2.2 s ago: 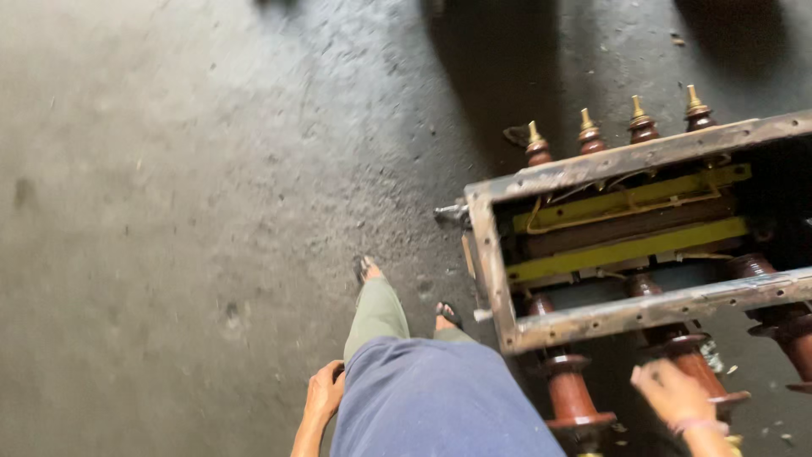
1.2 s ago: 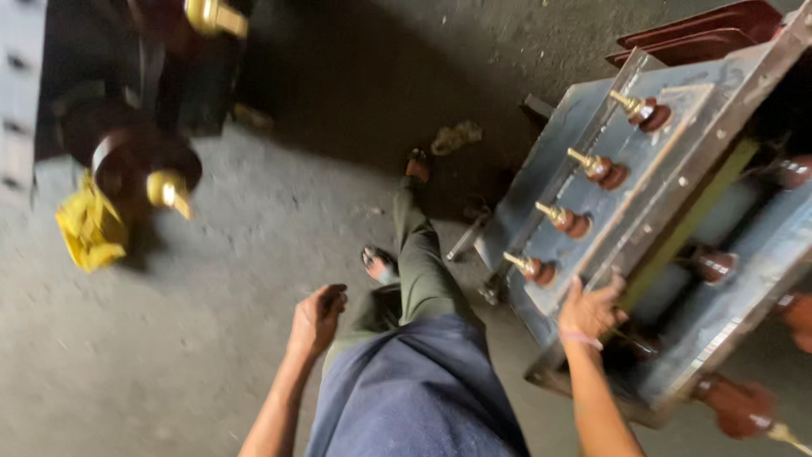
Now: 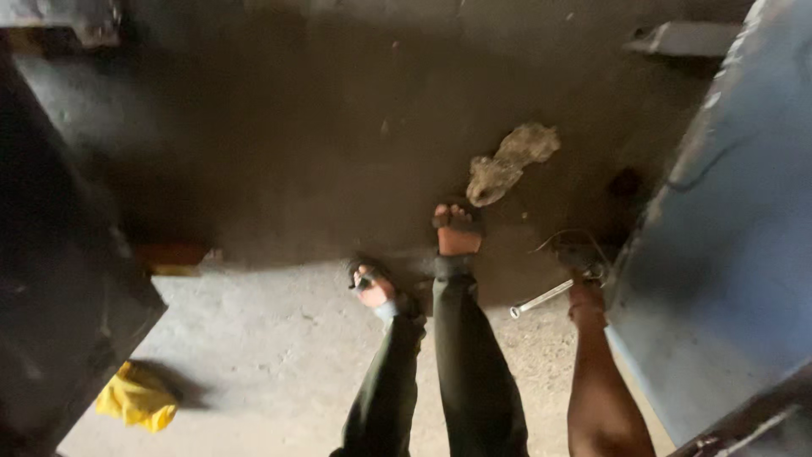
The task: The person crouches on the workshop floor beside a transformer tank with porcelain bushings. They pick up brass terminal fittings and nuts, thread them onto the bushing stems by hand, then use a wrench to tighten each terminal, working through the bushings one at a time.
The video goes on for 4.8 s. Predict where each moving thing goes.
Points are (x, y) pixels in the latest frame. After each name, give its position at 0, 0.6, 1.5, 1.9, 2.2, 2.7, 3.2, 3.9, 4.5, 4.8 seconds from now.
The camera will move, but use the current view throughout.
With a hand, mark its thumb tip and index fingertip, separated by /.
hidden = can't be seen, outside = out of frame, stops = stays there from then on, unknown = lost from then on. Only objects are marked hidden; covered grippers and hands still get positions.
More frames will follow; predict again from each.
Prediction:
steel ring spanner: (551, 293) (553, 316) hidden hidden outside outside outside outside hidden hidden
left hand: (392, 437)/(371, 404) (510, 249)/(495, 225) unknown
right hand: (562, 239)/(572, 242) (563, 286)/(568, 293) unknown

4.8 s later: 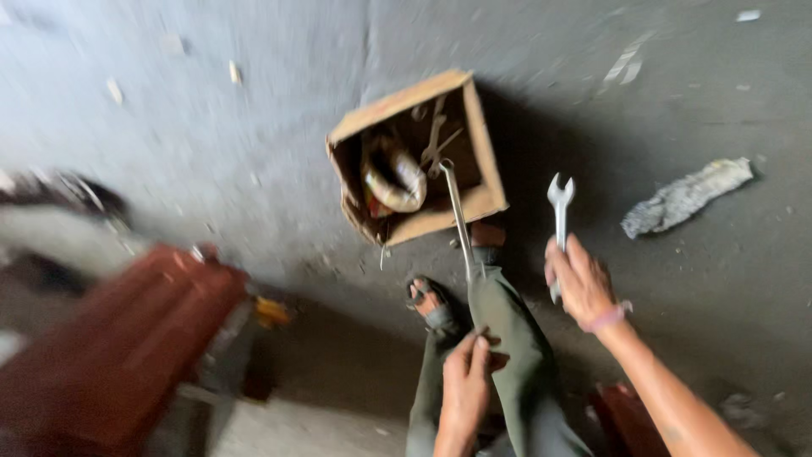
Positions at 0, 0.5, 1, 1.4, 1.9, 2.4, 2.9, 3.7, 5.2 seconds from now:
steel ring spanner: (464, 244) (755, 453) hidden hidden hidden hidden hidden hidden hidden
steel open-ended wrench: (560, 236) outside outside outside outside outside outside outside outside
left hand: (485, 336)/(488, 321) outside outside outside outside outside outside outside outside
right hand: (551, 241)/(548, 257) outside outside outside outside outside outside outside outside

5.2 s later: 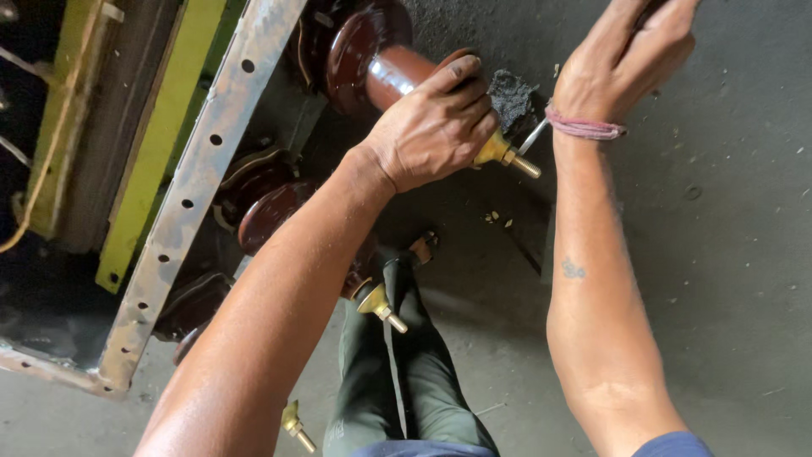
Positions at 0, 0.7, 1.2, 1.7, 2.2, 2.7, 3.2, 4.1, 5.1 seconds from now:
steel open-ended wrench: (543, 126) (486, 197) (502, 150) (523, 90) (511, 91) (435, 198) (471, 159) (508, 48) (462, 180)
brass terminal nut: (510, 155) (503, 156) (500, 154) (494, 152) (496, 153) (497, 149) (475, 145) (489, 149) (487, 152)
left hand: (477, 141)/(483, 111) (467, 144)/(481, 107) (458, 158)/(476, 104) (451, 157)/(479, 97) (446, 148)/(469, 92) (446, 139)/(475, 95) (442, 155)/(472, 93) (457, 155)/(480, 100) (455, 146)/(478, 103)
right hand: outside/(644, 8) (456, 224)/(462, 205) (543, 133)/(536, 131) (562, 7)/(569, 12) (512, 20)/outside (377, 256)/(388, 245) (497, 134)/(498, 134) outside (460, 184)/(460, 173)

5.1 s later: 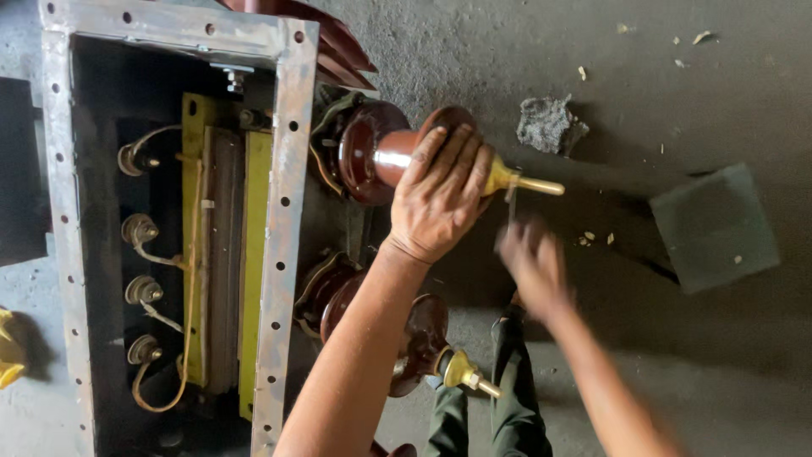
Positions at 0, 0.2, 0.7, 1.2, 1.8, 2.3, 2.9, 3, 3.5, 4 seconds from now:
steel open-ended wrench: (511, 216) (507, 236) (507, 255) (518, 228) (526, 125) (528, 225) (555, 92) (531, 85) (554, 150) (584, 428)
brass terminal nut: (514, 180) (513, 178) (510, 178) (515, 177) (503, 178) (517, 180) (510, 178) (511, 178) (516, 170) (497, 189)
left hand: (485, 188)/(485, 142) (487, 184)/(485, 141) (490, 183)/(485, 140) (487, 182)/(486, 139) (489, 183)/(487, 141) (483, 184)/(485, 140) (489, 185)/(498, 149) (488, 187)/(497, 156) (496, 172)/(501, 140) outside/(529, 386)
right hand: (510, 220)/(507, 209) (479, 284)/(490, 269) (474, 322)/(478, 311) (512, 239)/(512, 251) (485, 86)/(517, 83) (551, 174)/(534, 178) (505, 141)/(563, 114) (494, 148)/(548, 116) (539, 127)/(581, 146) (554, 414)/(583, 388)

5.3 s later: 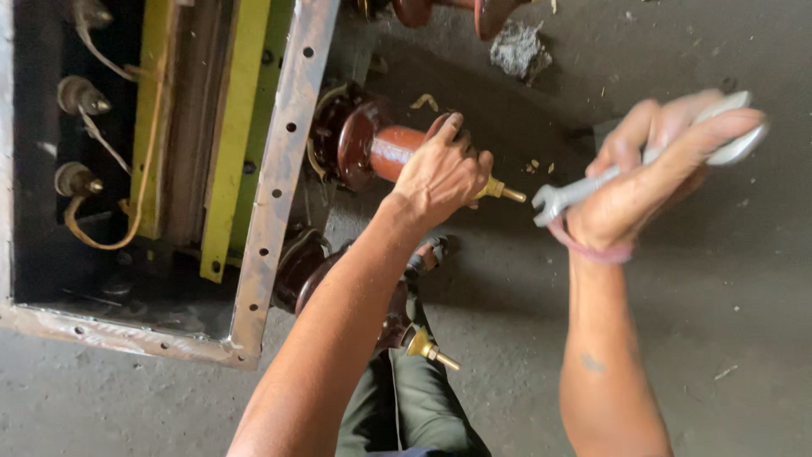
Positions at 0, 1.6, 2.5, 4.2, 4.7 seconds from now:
steel open-ended wrench: (634, 165) (488, 213) (508, 115) (494, 200) (508, 127)
left hand: (472, 191)/(468, 158) (464, 176)/(459, 164) (463, 196)/(458, 157) (462, 186)/(463, 160) (460, 187)/(459, 168)
right hand: (715, 130)/(639, 155) (505, 197)/(493, 190) (523, 70)/(529, 80) (502, 173)/(491, 173) (494, 70)/(518, 76)

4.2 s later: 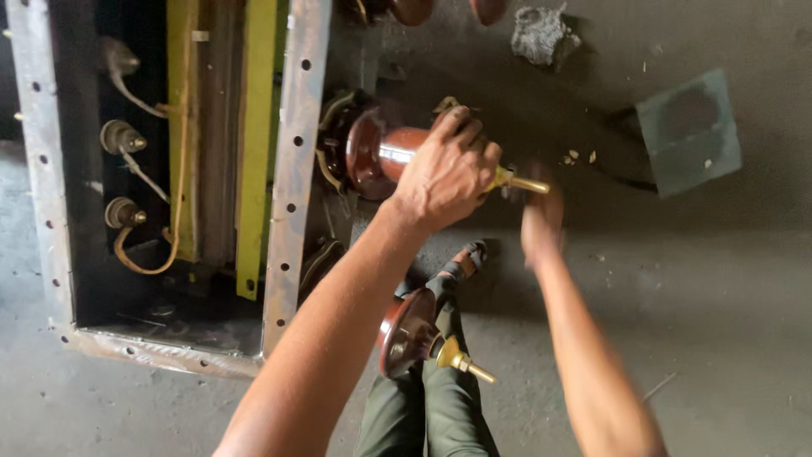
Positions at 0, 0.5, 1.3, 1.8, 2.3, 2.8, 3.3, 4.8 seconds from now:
steel open-ended wrench: (520, 194) (519, 112) (511, 253) (538, 128) (508, 246) (533, 182) (509, 237) (534, 169)
right hand: (525, 165)/(515, 166) (497, 53)/(524, 55) (482, 289)/(509, 308) (515, 23)/(565, 18) (479, 275)/(510, 261) (531, 108)/(526, 134) (478, 243)/(525, 246) (551, 140)/(540, 134)

